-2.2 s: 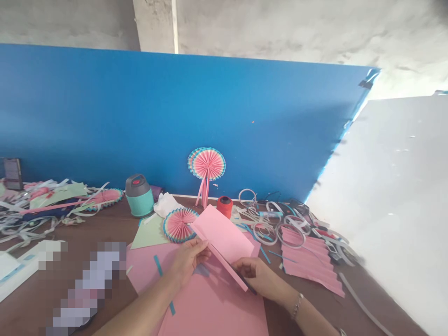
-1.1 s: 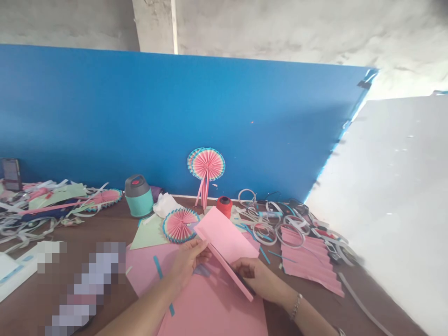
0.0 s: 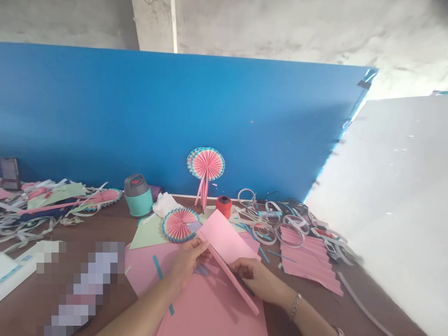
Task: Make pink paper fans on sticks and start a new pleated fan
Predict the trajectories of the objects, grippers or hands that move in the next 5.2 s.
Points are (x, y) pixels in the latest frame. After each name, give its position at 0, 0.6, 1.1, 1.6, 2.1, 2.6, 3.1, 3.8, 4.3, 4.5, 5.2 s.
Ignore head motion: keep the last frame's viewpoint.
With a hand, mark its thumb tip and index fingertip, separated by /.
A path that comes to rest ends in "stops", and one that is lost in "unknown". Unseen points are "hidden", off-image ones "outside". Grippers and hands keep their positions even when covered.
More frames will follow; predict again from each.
pink paper sheet: (226, 240) (228, 243) (230, 243) (231, 246) (245, 270) (245, 270) (245, 270) (245, 270) (245, 270) (245, 270) (242, 273)
narrow folded pink paper stick: (232, 276) (236, 282) (235, 283) (240, 288) (235, 295) (183, 273) (183, 269) stops
black-handled scissors: (234, 270) (235, 272) (234, 269) (234, 270) (237, 265) (258, 239) (262, 241) stops
left hand: (212, 243)/(209, 249) (215, 245)/(211, 255) (211, 243)/(209, 251) (215, 246)/(210, 256) (218, 250)/(213, 260) (186, 226)/(186, 227) (215, 264)/(224, 249) (221, 276)/(227, 267) (225, 283)/(231, 271) stops
right hand: (235, 285)/(229, 280) (237, 286)/(229, 279) (238, 285)/(229, 278) (235, 285)/(230, 279) (236, 275)/(234, 264) (263, 247)/(260, 241) (268, 246)/(265, 241) (267, 245)/(264, 240) (268, 243)/(267, 235) (269, 244)/(266, 239) (252, 257)/(253, 258)

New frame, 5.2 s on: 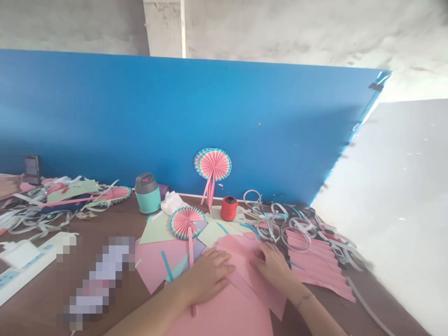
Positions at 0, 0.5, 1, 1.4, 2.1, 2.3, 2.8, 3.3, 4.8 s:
pink paper sheet: (251, 268) (246, 262) (234, 243) stops
left hand: (229, 283)/(238, 270) (216, 264)/(235, 253) (207, 248)/(218, 244) (211, 249)/(217, 256) (207, 250)/(208, 254) (206, 250)/(207, 255) (204, 248)/(205, 252) (208, 262)/(230, 255) (204, 259)/(230, 256)
right hand: (257, 258)/(259, 259) (259, 250)/(250, 247) (254, 252)/(248, 244) (253, 263)/(247, 262) (250, 255)/(251, 262) (250, 253)/(251, 262) (250, 253)/(255, 262) (250, 253)/(252, 262) (247, 264)/(239, 262)

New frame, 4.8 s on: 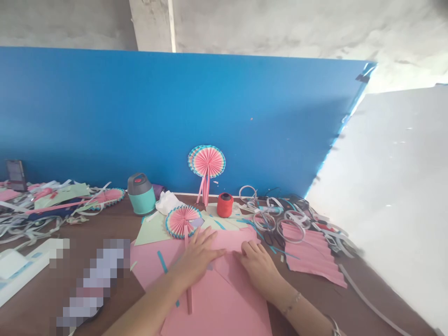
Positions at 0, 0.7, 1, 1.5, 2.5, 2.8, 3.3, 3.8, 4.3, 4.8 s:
left hand: (201, 257)/(228, 251) (199, 260)/(227, 251) (201, 258)/(227, 251) (204, 264)/(220, 252) (217, 281)/(225, 263) (219, 273)/(222, 255) (198, 256)/(205, 259) (205, 253)/(210, 259) (205, 253)/(211, 258) (211, 254)/(213, 263)
right hand: (244, 259)/(236, 257) (263, 249)/(254, 242) (245, 263)/(229, 249) (243, 270)/(230, 261) (243, 269)/(231, 265) (242, 268)/(230, 263) (243, 257)/(237, 261) (245, 251)/(243, 257) (244, 252)/(242, 255) (244, 259)/(243, 261)

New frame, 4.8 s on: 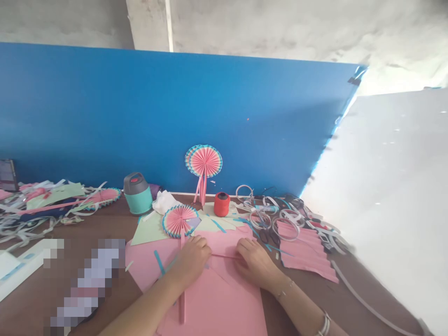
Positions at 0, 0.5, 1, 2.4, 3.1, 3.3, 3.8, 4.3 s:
left hand: (207, 253)/(209, 261) (207, 249)/(210, 256) (203, 248)/(207, 253) (189, 248)/(200, 247) (204, 252)/(223, 253) (202, 255)/(213, 258) (209, 253)/(209, 262) (206, 247)/(209, 254)
right hand: (240, 257)/(239, 259) (238, 248)/(241, 258) (239, 245)/(241, 256) (246, 248)/(247, 251) (252, 257)/(234, 257) (244, 258)/(237, 260) (243, 255)/(240, 258) (243, 249)/(239, 251)

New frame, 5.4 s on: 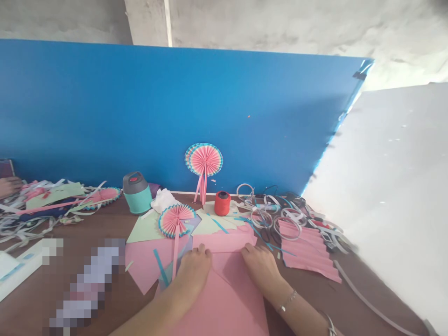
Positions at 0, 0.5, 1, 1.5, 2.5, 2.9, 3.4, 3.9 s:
left hand: (197, 266)/(206, 262) (193, 260)/(206, 260) (195, 252)/(206, 253) (195, 264)/(206, 258) (197, 251)/(207, 250) (196, 262)/(207, 255) (198, 268)/(214, 249) (198, 263)/(214, 247)
right hand: (253, 256)/(246, 260) (252, 251)/(245, 255) (246, 245)/(242, 251) (247, 251)/(244, 256) (244, 246)/(240, 251) (241, 250)/(242, 256) (245, 257)/(232, 249) (245, 257)/(231, 250)

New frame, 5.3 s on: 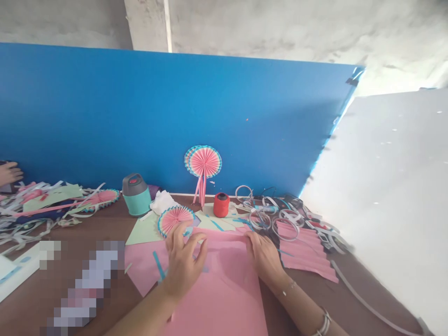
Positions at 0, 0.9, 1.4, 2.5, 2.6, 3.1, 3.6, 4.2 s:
pink paper sheet: (224, 237) (225, 246) (226, 250) (224, 247) stops
left hand: (203, 242)/(205, 240) (218, 261)/(219, 267) (200, 267)/(208, 273) (196, 268)/(206, 270) (194, 268)/(205, 270) (195, 258)/(206, 260) (191, 263)/(204, 264) (197, 256)/(205, 261)
right hand: (252, 239)/(246, 239) (241, 254)/(239, 261) (241, 262)/(241, 268) (242, 256)/(241, 262) (241, 254)/(240, 261) (240, 249)/(239, 255) stops

